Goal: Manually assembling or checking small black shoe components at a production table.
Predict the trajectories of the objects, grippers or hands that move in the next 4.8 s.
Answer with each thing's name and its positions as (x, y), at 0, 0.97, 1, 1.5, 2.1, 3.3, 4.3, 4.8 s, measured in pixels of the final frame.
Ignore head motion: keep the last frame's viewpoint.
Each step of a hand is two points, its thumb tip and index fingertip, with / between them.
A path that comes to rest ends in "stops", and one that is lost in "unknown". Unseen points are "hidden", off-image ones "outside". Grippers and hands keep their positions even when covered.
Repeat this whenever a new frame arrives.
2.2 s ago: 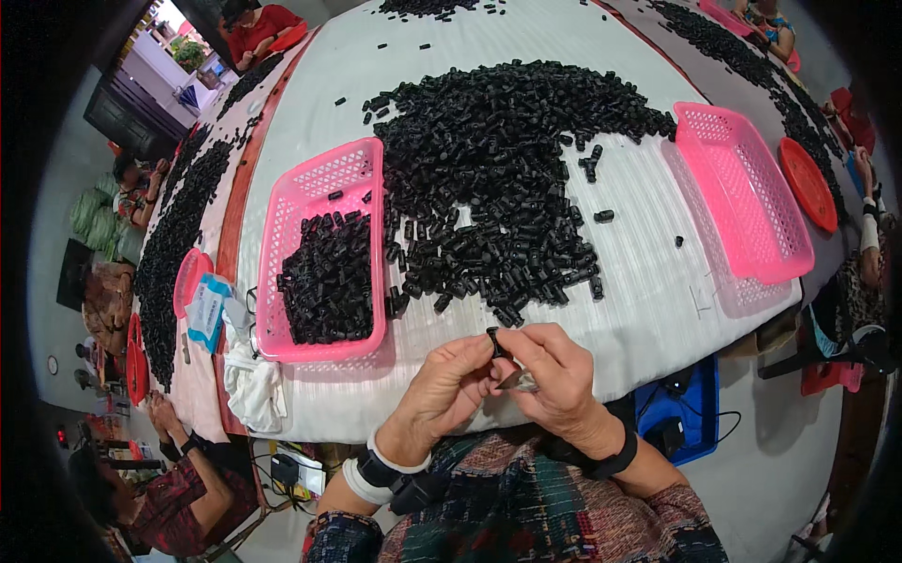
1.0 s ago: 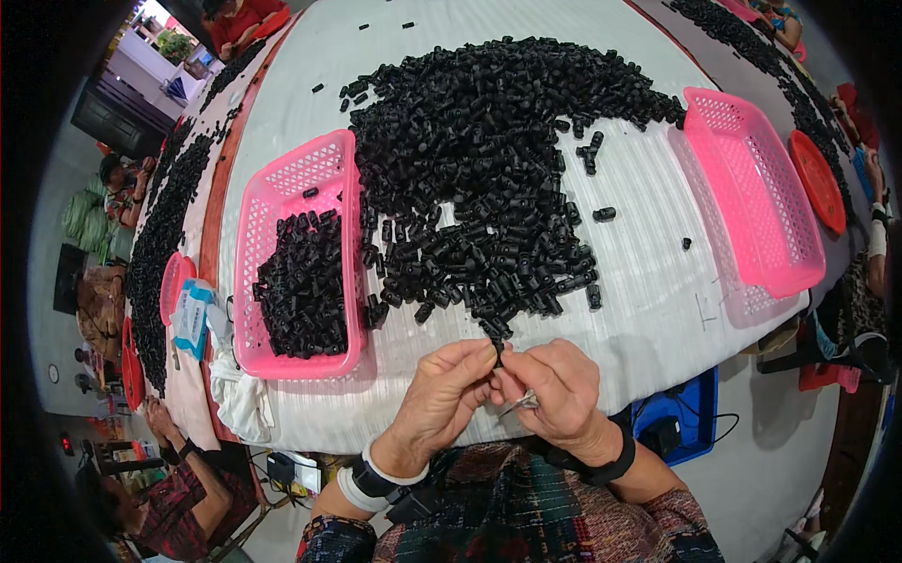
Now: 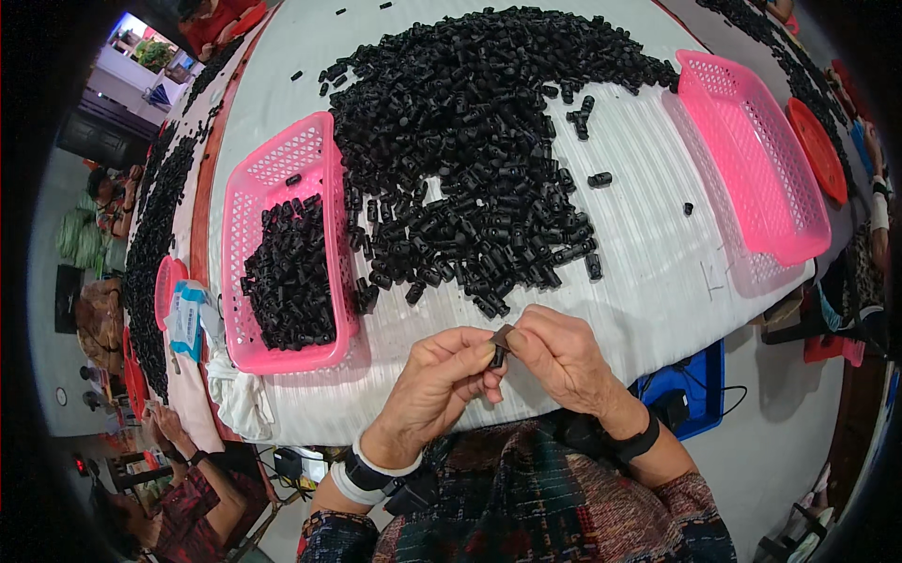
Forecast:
small blade with wrapped handle: (505, 336) (502, 333) (502, 333) (498, 339) (498, 339) (505, 336) (534, 378) (523, 413)
right hand: (510, 337)/(515, 342) (509, 336)/(519, 343) (508, 338)/(518, 343) (506, 342)/(521, 347) (506, 339)/(522, 348) (512, 336)/(521, 342) (502, 372)/(522, 329) (504, 373)/(505, 359)

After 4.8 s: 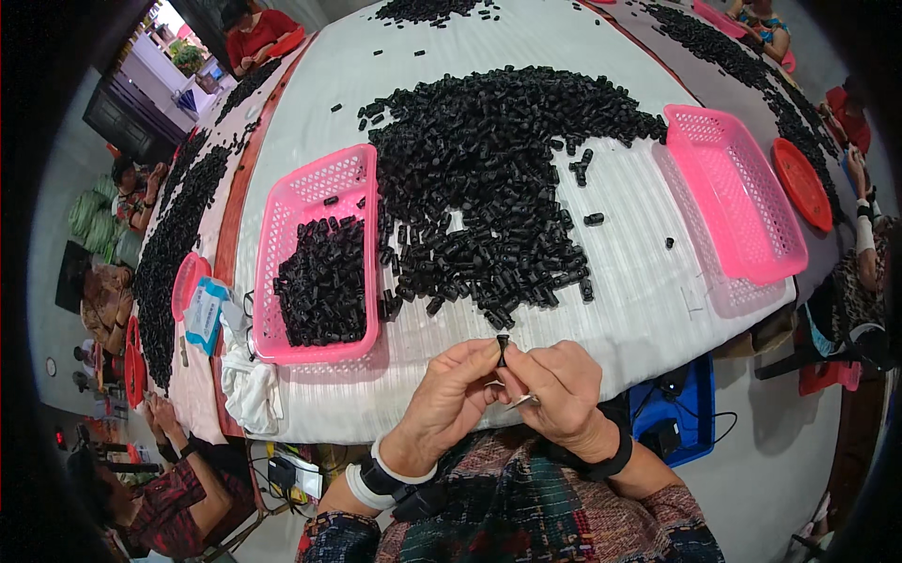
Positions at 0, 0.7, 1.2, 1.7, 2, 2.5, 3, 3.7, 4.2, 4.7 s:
small black plastic component: (502, 350) (505, 357) (500, 357) (508, 358) (515, 360) (522, 363) (523, 359) (515, 358) (522, 364) (531, 365)
small blade with wrapped handle: (524, 401) (518, 423) (528, 423) (531, 388) (556, 374) (566, 368) (566, 367) (557, 380) (552, 380) (566, 366)
left hand: (487, 345)/(505, 346) (487, 359)/(507, 356) (483, 357)/(502, 354) (493, 354)/(507, 351) (497, 354)/(522, 357) (505, 363)/(526, 361) (514, 358)/(532, 356) (497, 352)/(519, 357) (504, 357)/(516, 361) (512, 353)/(529, 364)
right hand: (509, 369)/(511, 350) (510, 381)/(515, 364) (513, 384)/(515, 361) (509, 387)/(518, 332) (509, 386)/(517, 335) (517, 387)/(518, 341) (520, 379)/(520, 335) (512, 377)/(523, 338) (514, 387)/(519, 340) (525, 382)/(525, 347)

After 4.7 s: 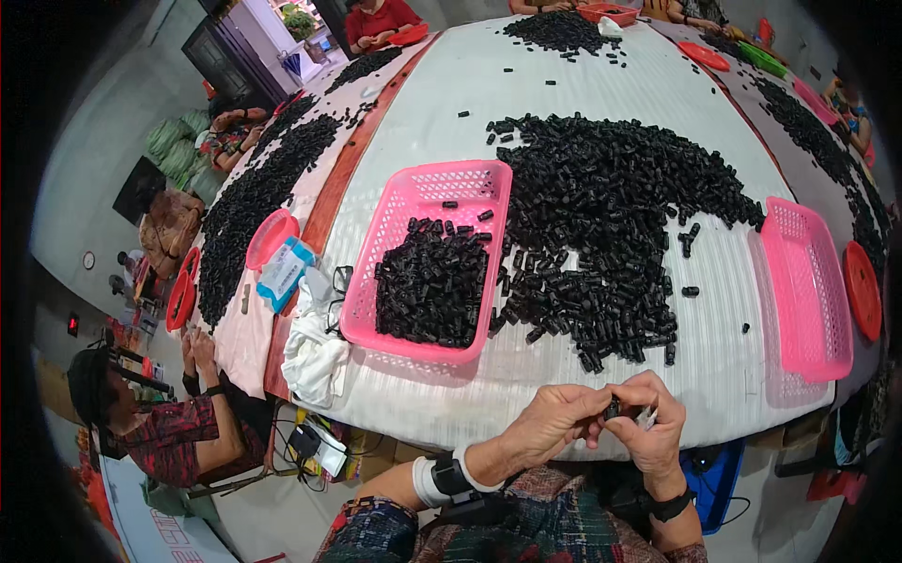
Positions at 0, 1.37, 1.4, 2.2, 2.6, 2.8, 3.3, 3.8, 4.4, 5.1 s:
small black plastic component: (613, 408) (590, 394) (590, 394) (583, 397) (591, 395) (544, 353) hidden hidden hidden hidden
small black plastic component: hidden hidden hidden hidden hidden hidden hidden hidden (579, 386) (584, 408)
small blade with wrapped handle: (644, 417) (605, 438) (605, 438) (598, 434) (610, 438) (620, 423) (610, 392) (586, 368) (575, 412) (601, 438)
left hand: (599, 394)/(609, 408) (583, 386)/(593, 395) (582, 384)/(593, 395) (576, 377)/(584, 394) (581, 379)/(590, 396) (529, 340)/(538, 352) (411, 283)/(446, 284) (538, 364)/(555, 366) (566, 374)/(575, 375) (570, 413)/(574, 396)
right hand: (605, 423)/(614, 391) (589, 417)/(600, 394) (590, 417)/(601, 395) (581, 417)/(598, 387) (592, 412)/(604, 395) (605, 406)/(614, 395) (607, 404)/(620, 388) (590, 387)/(603, 367) (592, 399)/(600, 383) (592, 419)/(604, 398)

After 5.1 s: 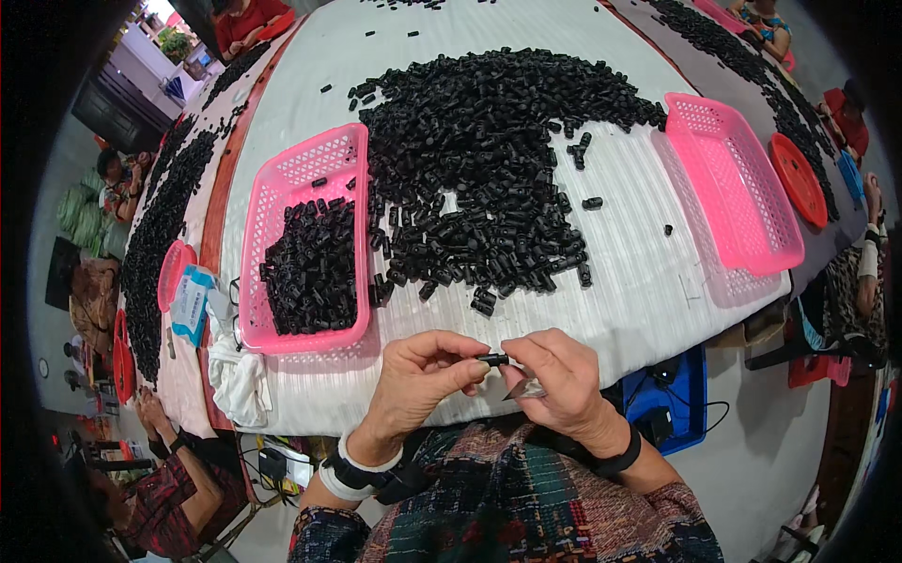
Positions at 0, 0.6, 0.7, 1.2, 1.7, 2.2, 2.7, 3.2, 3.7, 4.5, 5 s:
small black plastic component: (495, 360) (494, 370) (495, 368) (486, 347) (493, 337) (495, 337) (490, 338) (496, 343) stops
small blade with wrapped handle: (524, 388) (543, 385) (545, 384) (549, 363) (515, 383) (516, 388) (509, 371) (534, 359) (538, 365) (518, 392) (520, 397)
left hand: (479, 369)/(481, 350) (483, 383)/(484, 362) (484, 381)/(485, 361) (474, 350)/(491, 351) (481, 329)/(504, 339) (482, 331)/(505, 344) (479, 332)/(494, 338) (480, 339)/(507, 342) (480, 335)/(506, 340) (479, 339)/(502, 340) (482, 342)/(505, 345)
right hand: (509, 370)/(512, 345) (507, 379)/(509, 356) (510, 378)/(510, 358) (507, 358)/(508, 330) (494, 361)/(502, 328) (498, 361)/(504, 335) (495, 368)/(499, 322) (494, 365)/(497, 317) (499, 359)/(506, 318) (504, 369)/(502, 340) (508, 374)/(506, 348)

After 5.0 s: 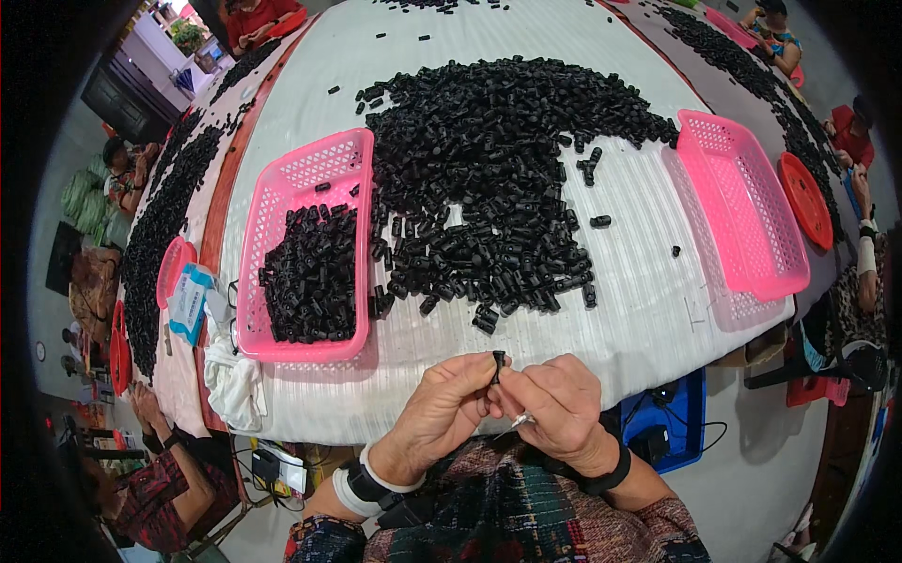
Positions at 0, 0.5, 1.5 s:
small blade with wrapped handle: (520, 419) (542, 401) (504, 362)
right hand: (508, 395)/(508, 370) (511, 402)/(516, 389) (510, 362)/(523, 373)

